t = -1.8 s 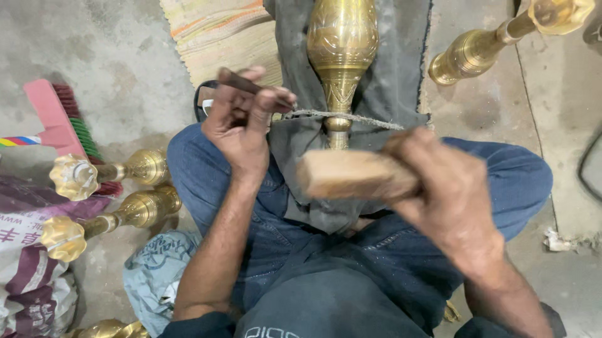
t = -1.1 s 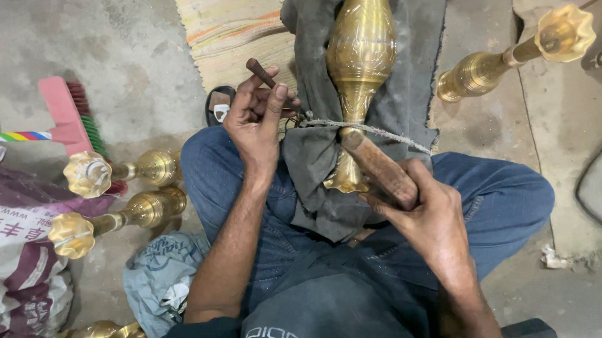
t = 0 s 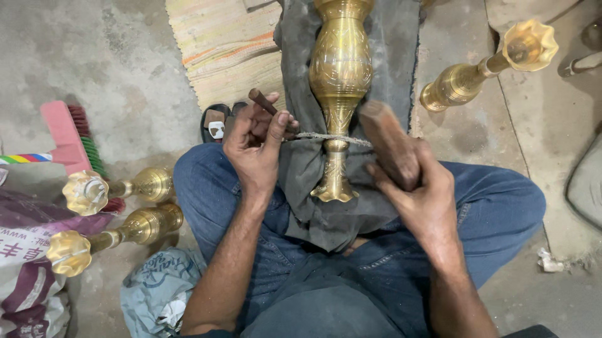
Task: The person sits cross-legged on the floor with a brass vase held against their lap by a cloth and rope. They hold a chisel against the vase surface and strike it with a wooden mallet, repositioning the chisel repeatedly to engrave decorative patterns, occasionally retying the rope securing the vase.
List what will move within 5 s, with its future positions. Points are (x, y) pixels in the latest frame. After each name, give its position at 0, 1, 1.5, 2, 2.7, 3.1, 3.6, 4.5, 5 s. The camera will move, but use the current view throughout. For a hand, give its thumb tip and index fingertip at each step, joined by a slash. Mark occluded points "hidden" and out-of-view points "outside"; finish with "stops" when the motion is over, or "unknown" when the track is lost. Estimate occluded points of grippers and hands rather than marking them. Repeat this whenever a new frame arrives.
metal chisel: (275, 115) (275, 119) (281, 119) (346, 85) (342, 90) (340, 92) (341, 89) (342, 94) (343, 89)
wooden mallet: (395, 150) outside (339, 1) (429, 18) (442, 53) (456, 55) (447, 54) (431, 66) (431, 55)
engraved brass vase: (340, 89) (333, 90) (336, 89) (358, 89) stops
left hand: (282, 114)/(273, 96) (284, 119)/(276, 102) (290, 120)/(282, 101) (359, 100)/(351, 68) (348, 104)/(338, 86) (346, 103)/(335, 83) (349, 100)/(340, 76) (349, 101)/(343, 76) (348, 100)/(344, 70)
right hand: (372, 174)/(394, 151) (338, 13)/(369, 4) (315, 14)/outside (407, 43)/outside (462, 56)/(457, 26) (451, 63)/(467, 31) (468, 83)/(464, 52) stops

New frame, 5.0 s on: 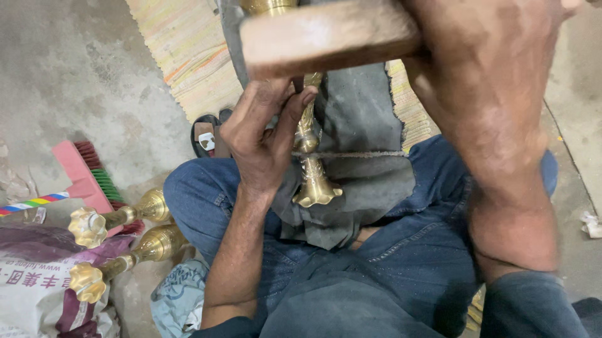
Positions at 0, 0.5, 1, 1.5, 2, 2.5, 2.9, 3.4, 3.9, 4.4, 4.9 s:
metal chisel: (298, 86) (300, 82) (297, 84) (305, 92) (306, 90) (306, 87) (307, 84) (310, 76) (309, 77) stops
wooden mallet: (386, 28) (391, 18) (392, 19) (395, 34) (382, 45) (389, 34) (397, 33) (413, 8) (412, 11) (401, 35) (406, 12)
left hand: (309, 95)/(291, 67) (308, 95)/(293, 66) (309, 97)/(291, 74) (312, 101)/(296, 82) (313, 101)/(300, 84) (311, 91)/(304, 71) (312, 100)/(306, 70) (315, 100)/(306, 65) (315, 100)/(305, 65) (314, 103)/(307, 69) (309, 102)/(305, 69)
right hand: (436, 54)/(421, 14) (436, 54)/(415, 10) (435, 57)/(419, 16) (443, 55)/(433, 13) (435, 52)/(426, 14) (400, 50)/(407, 14) (407, 37)/(422, 5) (411, 40)/(420, 8) (423, 46)/(432, 13) (404, 51)/(416, 10) (397, 57)/(413, 18)

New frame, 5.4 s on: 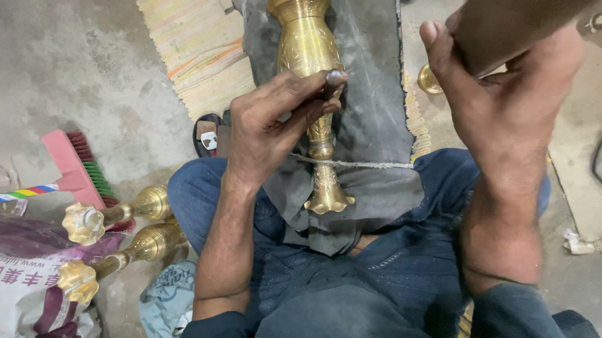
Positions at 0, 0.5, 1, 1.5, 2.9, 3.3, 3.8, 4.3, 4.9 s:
wooden mallet: (508, 28) (424, 56) (425, 64) (424, 56) (435, 61) (425, 63) (429, 48) (417, 58) (429, 53)
left hand: (327, 106)/(327, 75) (329, 106)/(326, 81) (322, 115)/(323, 85) (328, 107)/(319, 85) (325, 108)/(318, 83) (326, 109)/(320, 83) (330, 110)/(326, 82) (333, 111)/(328, 78) (338, 108)/(330, 74)
right hand: (432, 51)/(449, 38) (436, 55)/(455, 28) (434, 58)/(456, 31) (431, 61)/(457, 30) (424, 60)/(444, 30) (428, 67)/(442, 37) (434, 72)/(450, 53) (436, 81)/(457, 63) (442, 71)/(465, 36)

